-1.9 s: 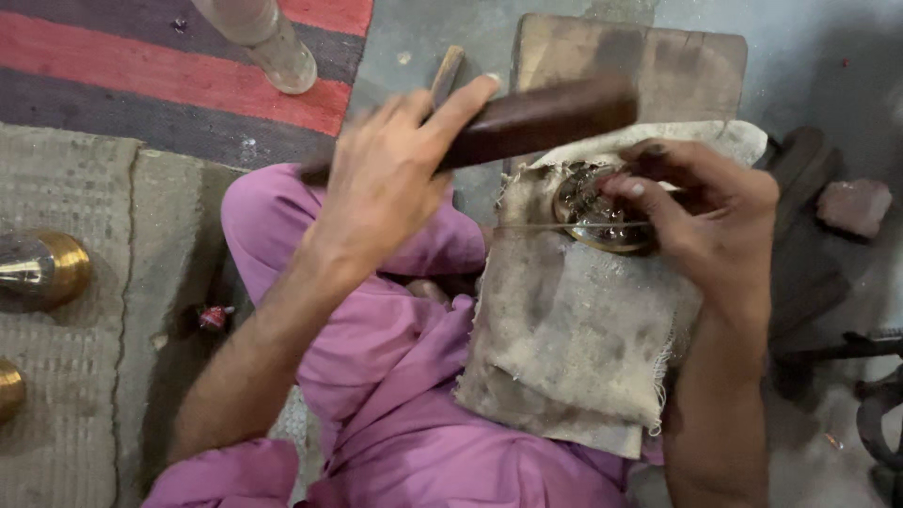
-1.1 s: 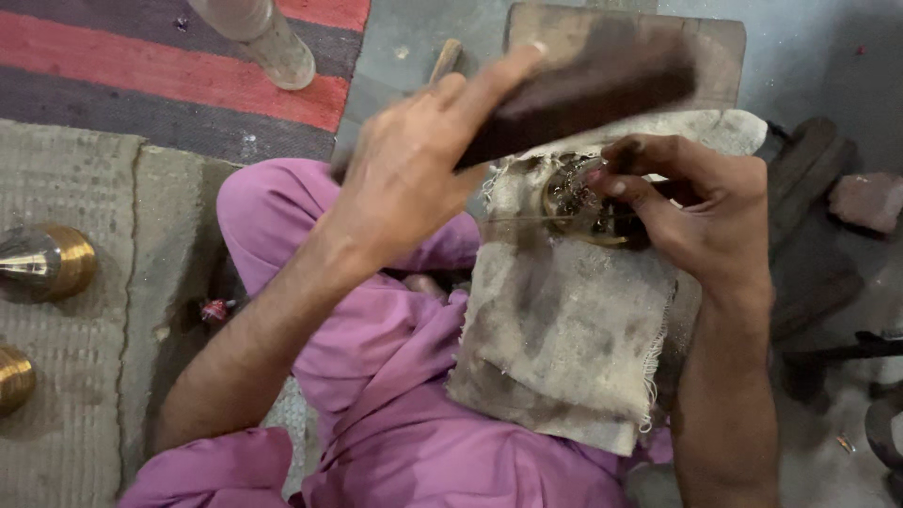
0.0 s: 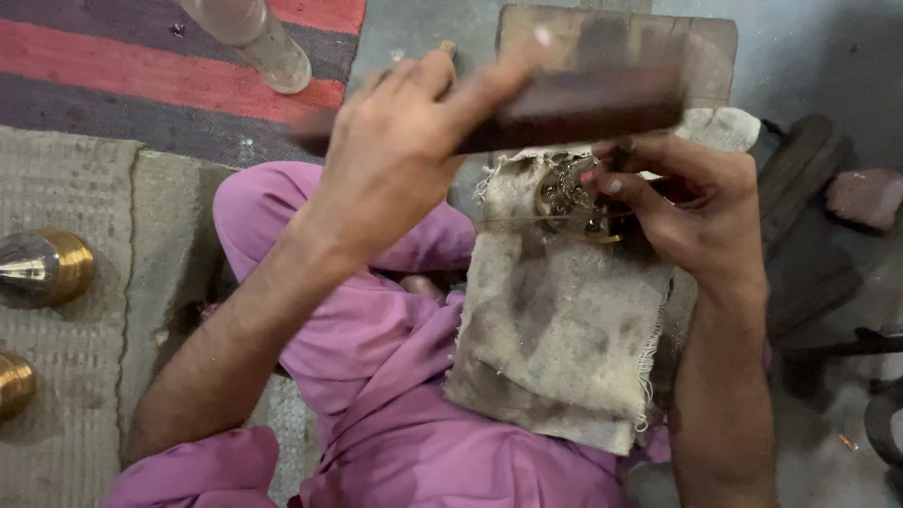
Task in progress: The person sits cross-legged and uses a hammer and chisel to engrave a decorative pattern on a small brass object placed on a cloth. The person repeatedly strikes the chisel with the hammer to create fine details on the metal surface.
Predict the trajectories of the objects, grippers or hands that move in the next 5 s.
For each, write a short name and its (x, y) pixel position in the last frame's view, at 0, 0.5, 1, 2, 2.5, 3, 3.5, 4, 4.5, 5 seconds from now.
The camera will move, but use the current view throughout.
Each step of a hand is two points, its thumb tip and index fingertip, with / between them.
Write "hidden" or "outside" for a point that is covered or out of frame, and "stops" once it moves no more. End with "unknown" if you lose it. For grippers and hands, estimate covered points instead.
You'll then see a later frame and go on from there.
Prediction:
dark wooden mallet: (497, 116) (427, 197) (437, 163) (491, 132) (464, 137) (455, 155) (526, 128) (525, 94) (539, 70) (449, 266)
small metal chisel: (615, 159) (689, 141) (625, 165) (615, 164) (681, 139) (630, 161) (623, 163) (623, 161) (620, 158) (739, 64)
left hand: (457, 119)/(524, 57) (525, 240)/(492, 181) (503, 224)/(468, 175) (451, 126)/(524, 59) (497, 210)/(471, 123) (494, 221)/(456, 173) (483, 155)/(529, 68) (481, 128)/(551, 64) (510, 126)/(567, 26) (436, 299)/(464, 242)
right hand: (609, 178)/(606, 143) (680, 145)/(681, 128) (619, 181)/(615, 149) (615, 182)/(613, 158) (666, 147)/(669, 129) (628, 182)/(620, 153) (626, 192)/(619, 164) (627, 185)/(618, 157) (629, 184)/(621, 151) (748, 51)/(735, 46)

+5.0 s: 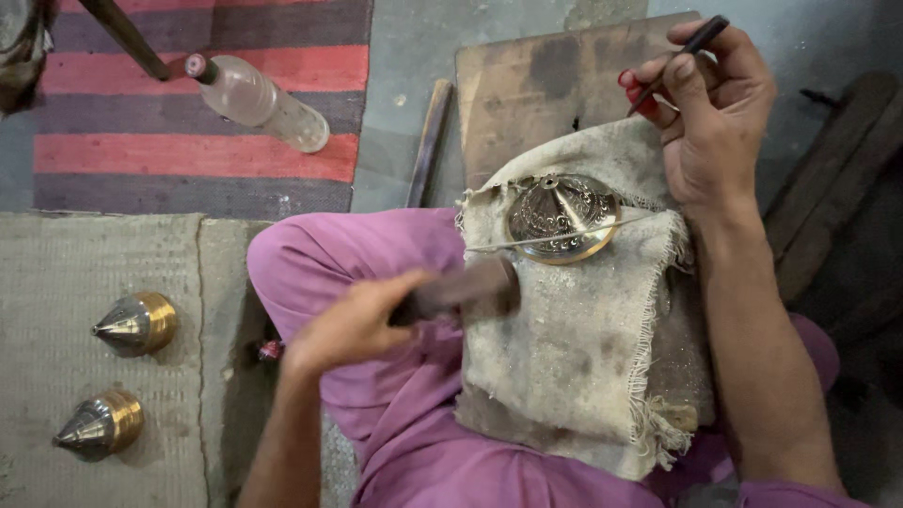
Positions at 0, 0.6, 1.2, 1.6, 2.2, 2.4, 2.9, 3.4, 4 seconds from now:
dark wooden mallet: (430, 299) (409, 321) (409, 321) (409, 321) (402, 264) (405, 215) (412, 169) (383, 178) (409, 196)
small metal chisel: (677, 63) (657, 82) (640, 83) (569, 184) (530, 196) (531, 194) (530, 192) (531, 194) (555, 187)
left hand: (418, 332)/(443, 275) (612, 262)/(555, 165) (548, 281)/(545, 167) (418, 257)/(416, 241) (404, 312)/(389, 266) (399, 271)/(386, 215) (383, 203)/(378, 125) (368, 173)/(392, 122) (396, 241)/(381, 162)
right hand: (680, 51)/(671, 46) (649, 66)/(655, 45) (630, 55)/(631, 57) (569, 193)/(561, 173) (524, 207)/(519, 182) (520, 206)/(516, 184) (523, 208)/(519, 183) (530, 203)/(523, 177) (552, 203)/(544, 179)

